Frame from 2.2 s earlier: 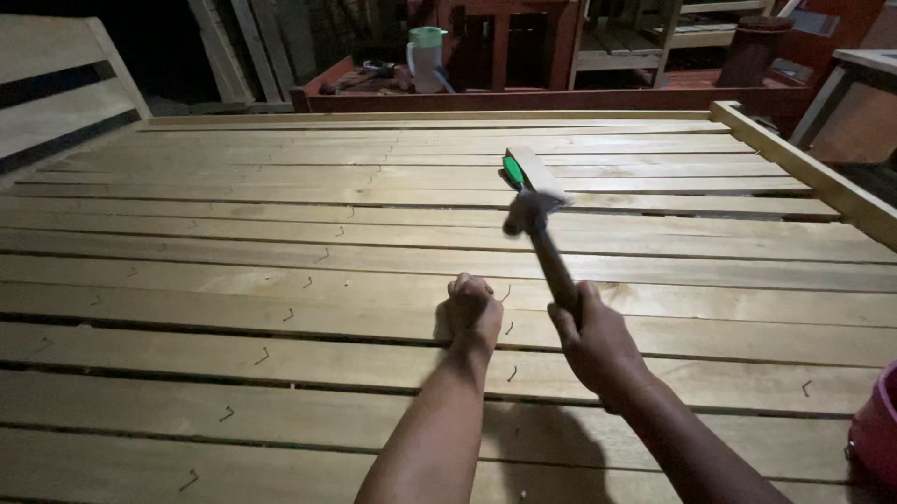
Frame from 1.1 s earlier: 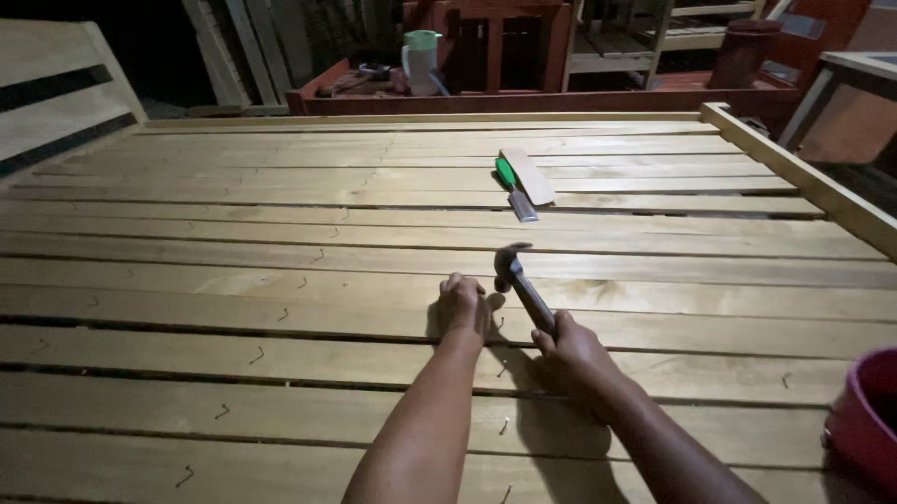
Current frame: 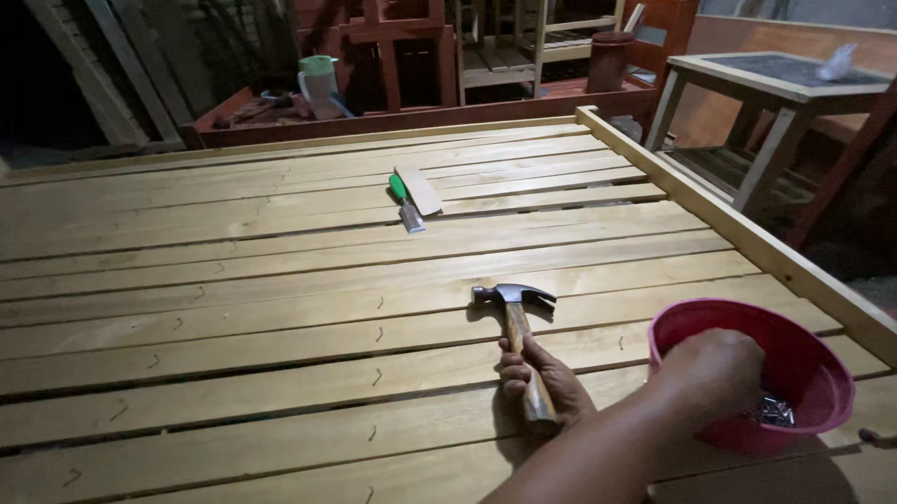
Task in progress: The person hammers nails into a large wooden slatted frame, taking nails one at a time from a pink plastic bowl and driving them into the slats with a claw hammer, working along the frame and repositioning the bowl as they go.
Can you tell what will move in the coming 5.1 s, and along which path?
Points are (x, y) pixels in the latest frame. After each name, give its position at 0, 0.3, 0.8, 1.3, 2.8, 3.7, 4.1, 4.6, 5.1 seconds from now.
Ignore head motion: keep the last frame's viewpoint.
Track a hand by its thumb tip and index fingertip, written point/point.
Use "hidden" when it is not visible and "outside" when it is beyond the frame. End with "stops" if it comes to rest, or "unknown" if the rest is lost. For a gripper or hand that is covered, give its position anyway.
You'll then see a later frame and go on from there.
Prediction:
claw hammer with wooden handle: (521, 343) (518, 341) (522, 343) (521, 343) (527, 319) (533, 345) (513, 339) (481, 347) (479, 337)
left hand: (739, 390)/(742, 387) (764, 413)/(753, 400) (754, 376)/(751, 375) (735, 366)/(739, 360) (652, 273)/(650, 263) (399, 273)/(397, 271) (398, 279)/(398, 278) (399, 275)/(401, 274) (400, 272)/(401, 272)
right hand: (531, 337)/(510, 345) (524, 336)/(502, 341) (525, 336)/(503, 341) (526, 337)/(504, 343) (532, 338)/(511, 344) (520, 367)/(520, 380) (496, 375)/(506, 371) (486, 407)/(500, 400) (487, 406)/(502, 389)

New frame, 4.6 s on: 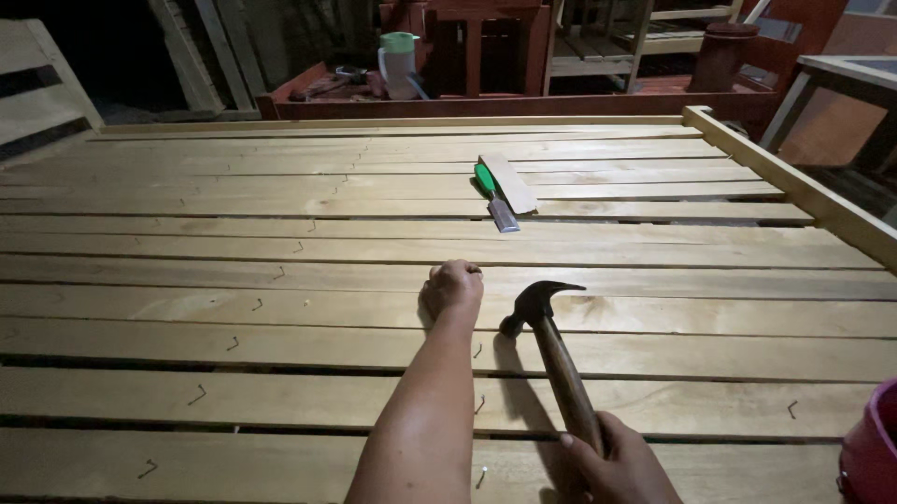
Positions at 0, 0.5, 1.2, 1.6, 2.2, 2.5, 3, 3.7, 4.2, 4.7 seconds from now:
claw hammer with wooden handle: (559, 367) (559, 356) (518, 283) (516, 282) (526, 272) (510, 290) (600, 314) (665, 358) (672, 356) (664, 356)
left hand: (476, 275)/(477, 273) (477, 272)/(477, 271) (476, 269)/(470, 277) (466, 273)/(466, 279) (461, 280)/(465, 283) (462, 285)/(464, 284) (490, 283)/(487, 278) outside outside outside
right hand: (562, 436)/(575, 428) (565, 436)/(580, 417) (527, 342)/(540, 343) (529, 341)/(537, 341) (539, 330)/(550, 331) (521, 342)/(534, 334) (596, 357)/(596, 364) (669, 376)/(643, 377) (671, 371)/(647, 373) (660, 368)/(639, 372)

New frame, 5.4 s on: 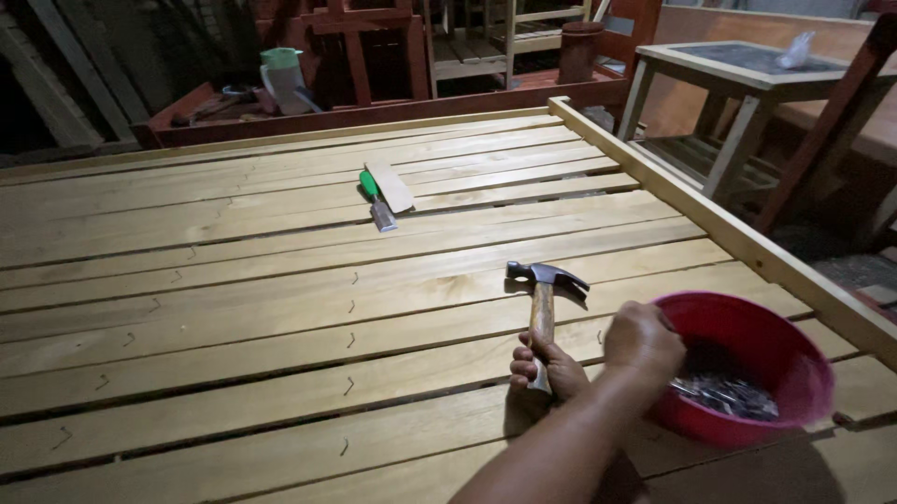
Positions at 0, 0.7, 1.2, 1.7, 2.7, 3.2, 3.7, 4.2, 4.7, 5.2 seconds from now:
claw hammer with wooden handle: (542, 319) (583, 313) (675, 339) (651, 342) (635, 336) (628, 315) (646, 278) (648, 266) (659, 278) (655, 282)
pink plastic bowl of nails: (736, 367) (799, 414) stops
small steel nail: hidden hidden (559, 307) (570, 294) (581, 299) (579, 294) (581, 304) stops
left hand: (671, 343)/(674, 344) (533, 254)/(534, 251) (559, 302)/(557, 305) (571, 291)/(568, 293) (581, 299)/(574, 298) (588, 310)/(573, 300) (563, 356)/(546, 333) (568, 358)/(546, 322) stops
right hand: (536, 330)/(525, 337) (582, 331)/(570, 338) (661, 383)/(669, 395) (646, 397)/(662, 392) (635, 395)/(655, 386) (634, 380)/(652, 373) (641, 352)/(659, 357) (633, 330)/(646, 337) (642, 335)/(659, 346) (634, 335)/(656, 346)

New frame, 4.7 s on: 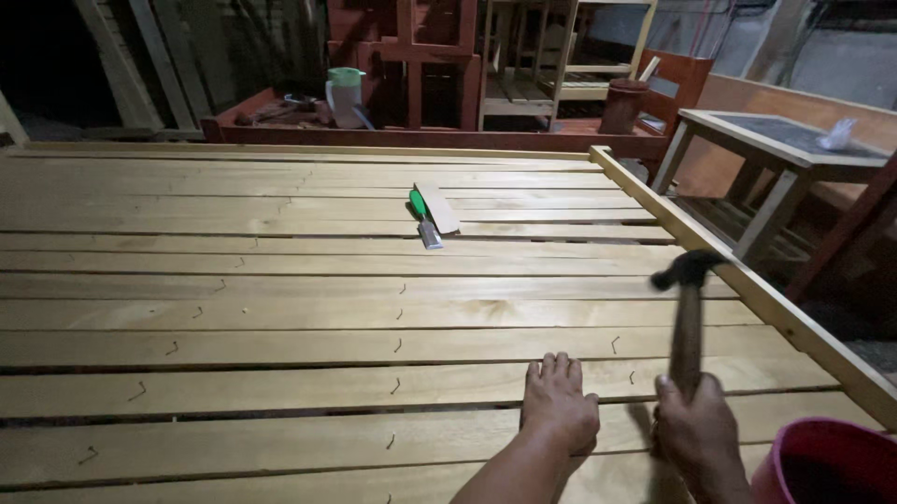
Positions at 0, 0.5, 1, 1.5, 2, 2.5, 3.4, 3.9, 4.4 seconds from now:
claw hammer with wooden handle: (687, 332) (683, 335) (660, 351) (625, 373) (627, 380) (615, 411) (604, 421) (601, 407) (596, 402)
left hand: (595, 396)/(571, 364) (594, 395)/(573, 358) (596, 393)/(575, 353) (597, 392)/(575, 354) (578, 408)/(552, 367) (567, 464)/(541, 409) (561, 443)/(539, 402) (573, 454)/(536, 397) (570, 454)/(533, 394)
right hand: (664, 385)/(679, 398) (657, 383)/(677, 397) (642, 395)/(666, 401) (616, 416)/(632, 426) (612, 427)/(615, 412) (609, 449)/(608, 461) (603, 471)/(605, 450) (590, 458)/(594, 437) (580, 452)/(583, 428)

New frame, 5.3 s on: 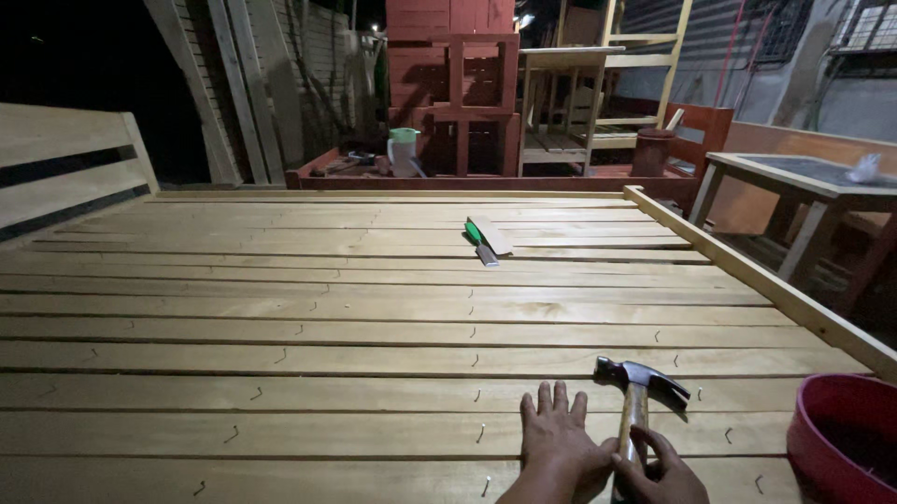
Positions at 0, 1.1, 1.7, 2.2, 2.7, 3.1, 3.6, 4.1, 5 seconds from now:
claw hammer with wooden handle: (635, 416) (632, 418) (627, 423) (610, 430) (847, 475) outside outside outside outside
left hand: (619, 441)/(580, 390) (615, 437)/(577, 387) (612, 441)/(572, 387) (579, 443)/(553, 396) (726, 409)/(730, 381) outside/(831, 500) (816, 460)/(817, 458) (827, 455)/(833, 443) (837, 407)/(839, 408)
right hand: (614, 458)/(637, 430) (610, 454)/(639, 425) (607, 459)/(638, 426) (615, 420)/(595, 429) (851, 489)/(829, 483) outside outside outside outside

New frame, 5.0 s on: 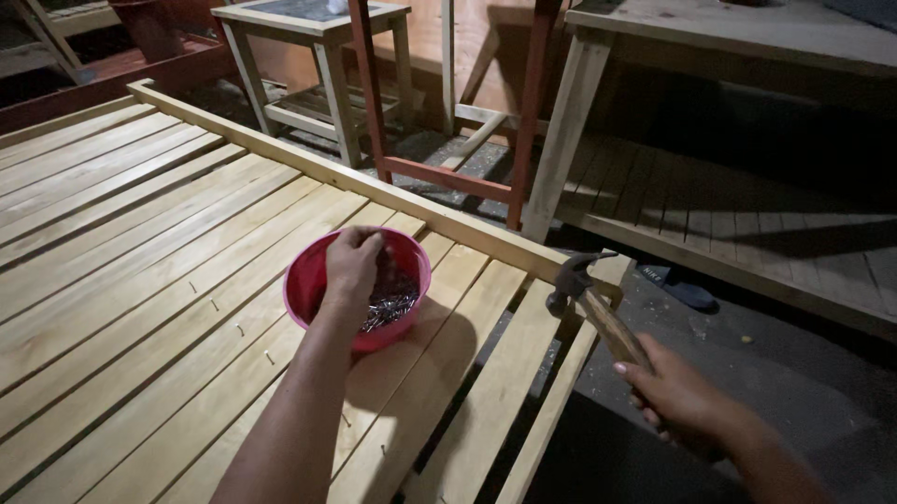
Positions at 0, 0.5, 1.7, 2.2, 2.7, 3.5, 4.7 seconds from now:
claw hammer with wooden handle: (612, 333) (615, 332) (609, 317) (611, 314) (606, 299) (623, 310) (599, 312)
left hand: (380, 233)/(383, 231) (527, 278)/(525, 279) (536, 300)/(532, 285) (537, 298)/(532, 286) (527, 318)/(530, 319) (552, 292)/(555, 286) (511, 278)/(509, 269)
right hand: (616, 362)/(625, 345) (621, 373)/(630, 362) (614, 362)/(628, 342) (616, 360)/(627, 348) (609, 342)/(630, 319) (622, 352)/(640, 330) (601, 354)/(614, 341)

